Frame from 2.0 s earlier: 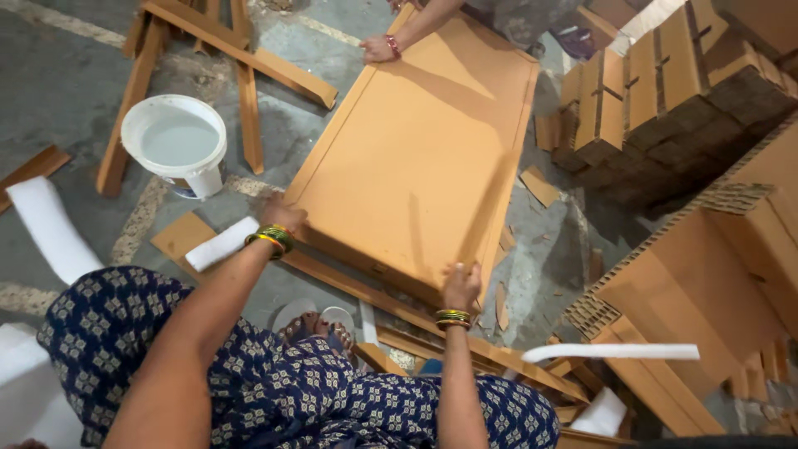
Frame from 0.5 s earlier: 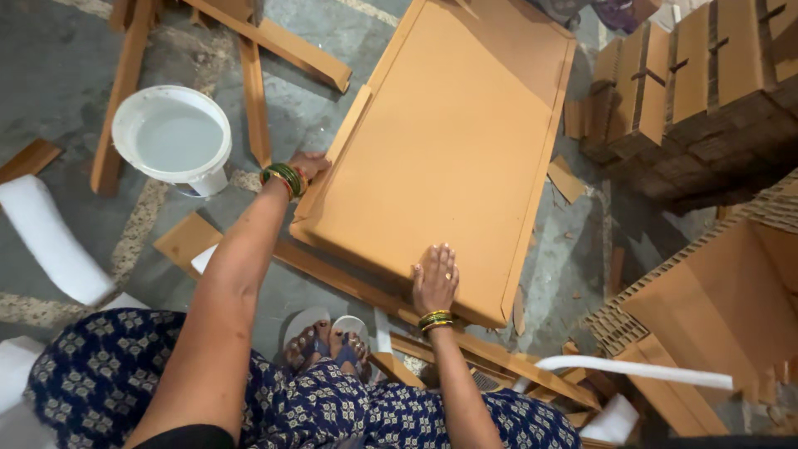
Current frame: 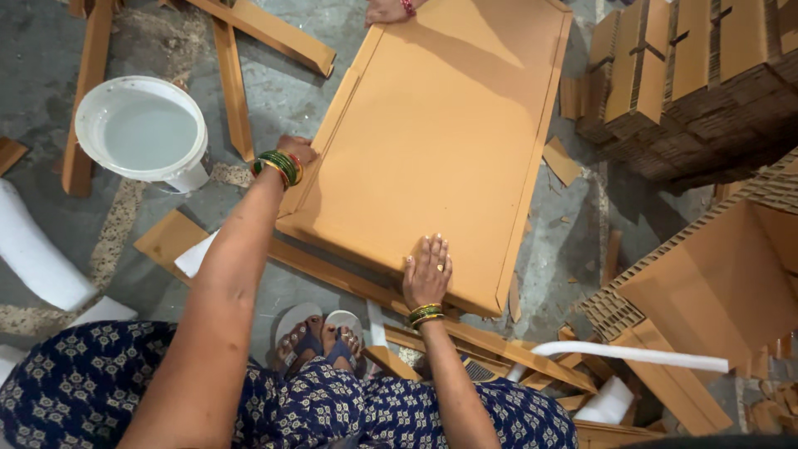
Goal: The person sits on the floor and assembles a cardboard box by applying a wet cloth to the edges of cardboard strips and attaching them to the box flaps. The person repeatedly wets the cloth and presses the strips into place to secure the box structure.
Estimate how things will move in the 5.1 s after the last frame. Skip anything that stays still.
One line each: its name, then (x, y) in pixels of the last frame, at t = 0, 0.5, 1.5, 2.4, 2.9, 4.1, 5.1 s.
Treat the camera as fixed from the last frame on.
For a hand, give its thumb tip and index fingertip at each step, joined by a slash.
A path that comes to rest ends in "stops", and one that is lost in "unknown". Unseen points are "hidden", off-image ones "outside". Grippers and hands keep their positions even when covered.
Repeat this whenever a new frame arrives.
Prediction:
angled cardboard edge strip: (319, 142) (325, 134) (324, 135) (289, 124) (397, 208) (494, 262) (479, 258)
left hand: (318, 153)/(316, 146) (320, 151)/(322, 143) (316, 145)/(318, 142) (295, 119)/(299, 131) (388, 201)/(389, 221) (337, 136)/(332, 146) (342, 119)/(337, 116)
right hand: (411, 258)/(428, 236) (412, 256)/(429, 235) (412, 254)/(430, 233) (438, 247)/(447, 233) (433, 252)/(434, 258) (496, 255)/(484, 250) (478, 254)/(466, 252)

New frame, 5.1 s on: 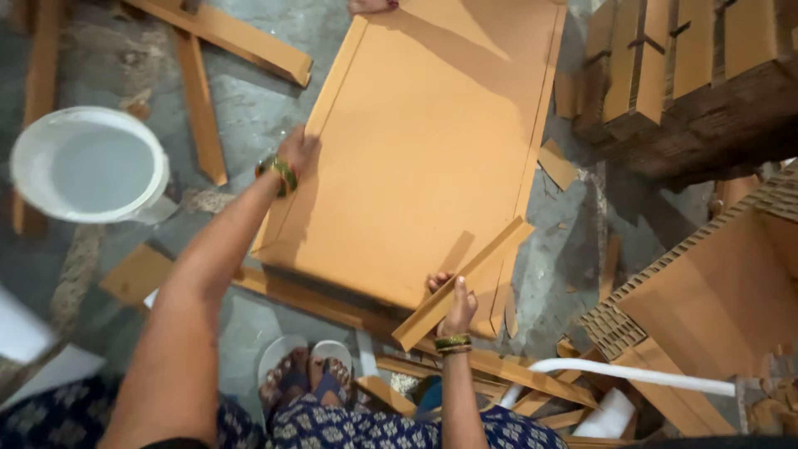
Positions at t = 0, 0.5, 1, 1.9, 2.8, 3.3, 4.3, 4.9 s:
angled cardboard edge strip: (463, 283) (415, 294) (210, 144) outside (59, 168) outside (16, 198) outside
short white foam pad: (152, 298) (152, 298) (152, 298) (165, 280) (188, 249) (127, 184) (139, 183) (164, 171)
left hand: (315, 138)/(310, 134) (312, 260)/(294, 243) (226, 194)/(229, 174) (17, 126)/outside (103, 284)/(92, 247) outside/(44, 245) outside/(55, 242) outside/(28, 238)
right hand: (462, 278)/(449, 276) (421, 283)/(402, 282) (334, 260)/(329, 245) (202, 252)/(189, 226) (233, 259)/(243, 238) (196, 193)/(196, 161) (195, 182)/(194, 153) (215, 177)/(221, 175)

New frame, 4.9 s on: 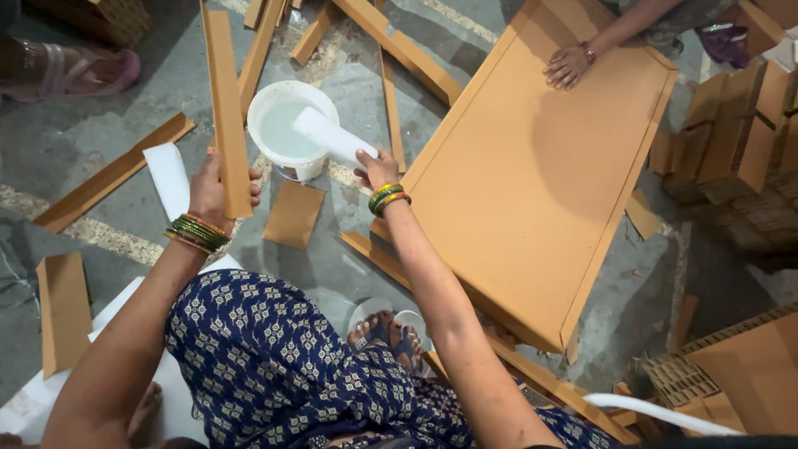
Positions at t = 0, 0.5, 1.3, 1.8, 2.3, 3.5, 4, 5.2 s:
angled cardboard edge strip: (227, 110) (237, 114) (426, 197) (447, 221) (454, 230) (452, 245) (453, 254) (462, 246)
short white foam pad: (334, 137) (340, 112) (524, 176) (541, 230) (527, 256) (594, 264) (604, 266) (657, 232)
left hand: (209, 150)/(245, 165) (227, 150)/(254, 160) (389, 195)/(405, 217) (408, 217)/(418, 240) (410, 227)/(407, 258) (402, 240)/(399, 267) (408, 246)/(404, 271) (414, 243)/(404, 275)
right hand: (359, 152)/(361, 152) (360, 143)/(349, 141) (548, 182)/(558, 158) (537, 230)/(546, 206) (503, 239)/(506, 229) (570, 249)/(582, 241) (576, 253)/(583, 238) (618, 229)/(632, 222)

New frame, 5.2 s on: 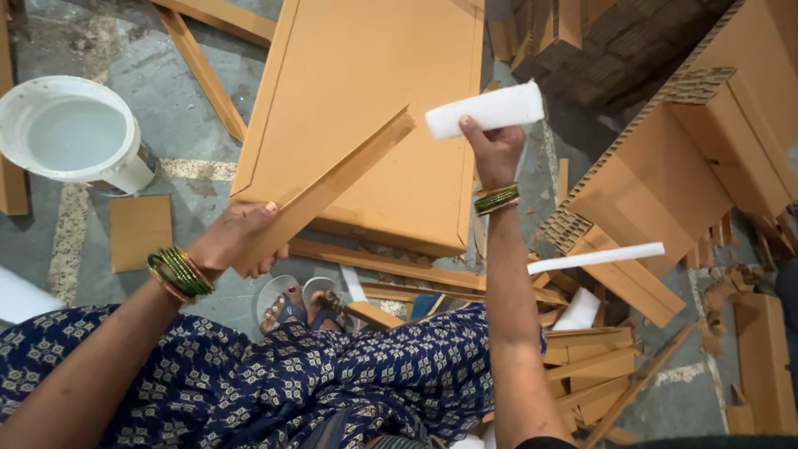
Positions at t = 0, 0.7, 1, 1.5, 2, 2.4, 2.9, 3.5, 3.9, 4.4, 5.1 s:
angled cardboard edge strip: (327, 190) (296, 168) (274, 115) (304, 100) (246, 86) (254, 97) (270, 107) (124, 64) outside outside outside
short white foam pad: (484, 110) (324, 149) (313, 184) (364, 105) (303, 178) (321, 207) (309, 120) (247, 184) (110, 115) (111, 126) outside
left hand: (273, 205)/(279, 240) (245, 185)/(285, 206) (214, 161)/(266, 163) (264, 154)/(300, 136) (234, 143)/(272, 139) (239, 145)/(265, 133) (258, 154)/(284, 140) (113, 81)/(128, 58) outside outside outside
right hand: (465, 120)/(476, 110) (307, 164)/(326, 151) (291, 202)/(295, 189) (337, 113)/(355, 105) (283, 190)/(291, 177) (305, 215)/(313, 199) (286, 129)/(309, 110) (232, 203)/(238, 182) (111, 132)/(109, 100) (115, 138)/(100, 116) (148, 9)/outside

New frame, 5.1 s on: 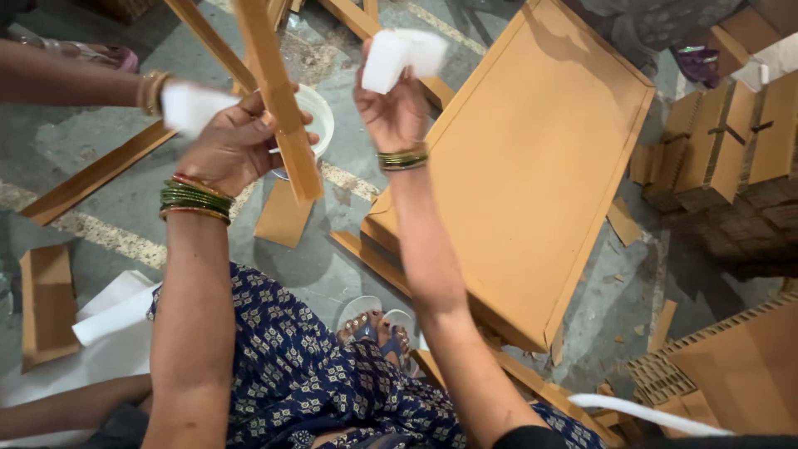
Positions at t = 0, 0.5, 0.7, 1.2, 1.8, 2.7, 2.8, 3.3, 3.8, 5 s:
angled cardboard edge strip: (274, 81) (365, 116) (367, 116) (357, 120) (371, 122) (365, 74) (365, 74) (365, 72) (365, 67) (290, 60)
short white foam pad: (403, 57) (434, 108) (417, 121) (409, 198) (410, 203) (433, 176) (433, 175) (434, 177) (439, 182) (418, 219)
left hand: (271, 118)/(289, 88) (353, 163)/(371, 136) (357, 165)/(372, 133) (349, 154)/(366, 124) (363, 161)/(379, 129) (373, 151)/(375, 109) (371, 149)/(376, 109) (370, 149)/(376, 114) (379, 149)/(381, 120) (326, 117)/(313, 97)
right hand: (408, 73)/(388, 51) (416, 126)/(424, 112) (397, 142)/(406, 130) (402, 218)/(404, 203) (401, 218)/(405, 205) (407, 185)/(412, 174) (404, 184)/(410, 173) (405, 186)/(410, 175) (407, 189)/(414, 180) (405, 220)/(411, 215)

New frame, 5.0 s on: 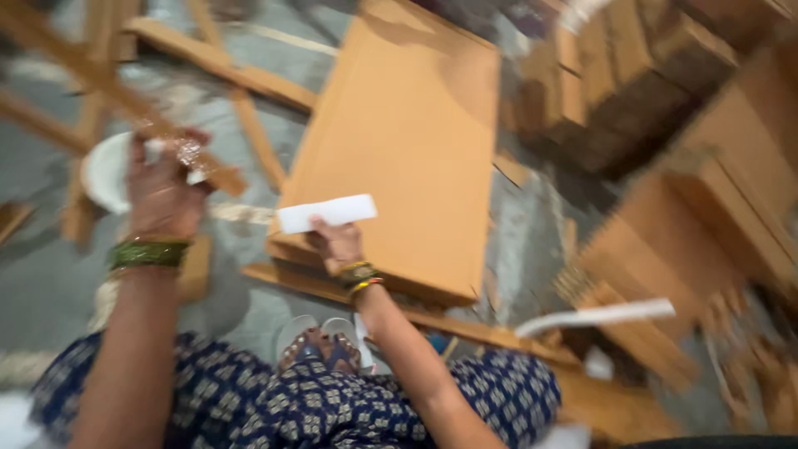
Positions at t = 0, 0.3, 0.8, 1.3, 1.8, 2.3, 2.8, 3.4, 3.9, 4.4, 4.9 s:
angled cardboard edge strip: (112, 97) (195, 177) (164, 211) (107, 179) (105, 175) (85, 186) (81, 166) (132, 106) (255, 120) (323, 138) (320, 164)
short white foam pad: (327, 213) (299, 206) (226, 191) (141, 196) (161, 225) (148, 228) (205, 182) (281, 102) (327, 129) (388, 104) (453, 82)
left hand: (176, 142)/(156, 127) (179, 163)/(194, 158) (143, 180)/(166, 174) (81, 176)/(108, 168) (73, 180)/(105, 165) (50, 177)/(92, 172) (46, 175)/(95, 175) (112, 151)/(166, 150) (241, 171)/(261, 150) (286, 210)/(299, 183) (276, 211)/(306, 209)
right hand: (313, 219)/(319, 212) (293, 208)/(295, 204) (212, 203)/(219, 210) (151, 201)/(142, 181) (166, 222)/(143, 201) (169, 223)/(147, 204) (197, 192)/(206, 187) (283, 109)/(259, 105) (298, 130)/(306, 120) (362, 94)/(370, 93) (429, 70)/(447, 63)

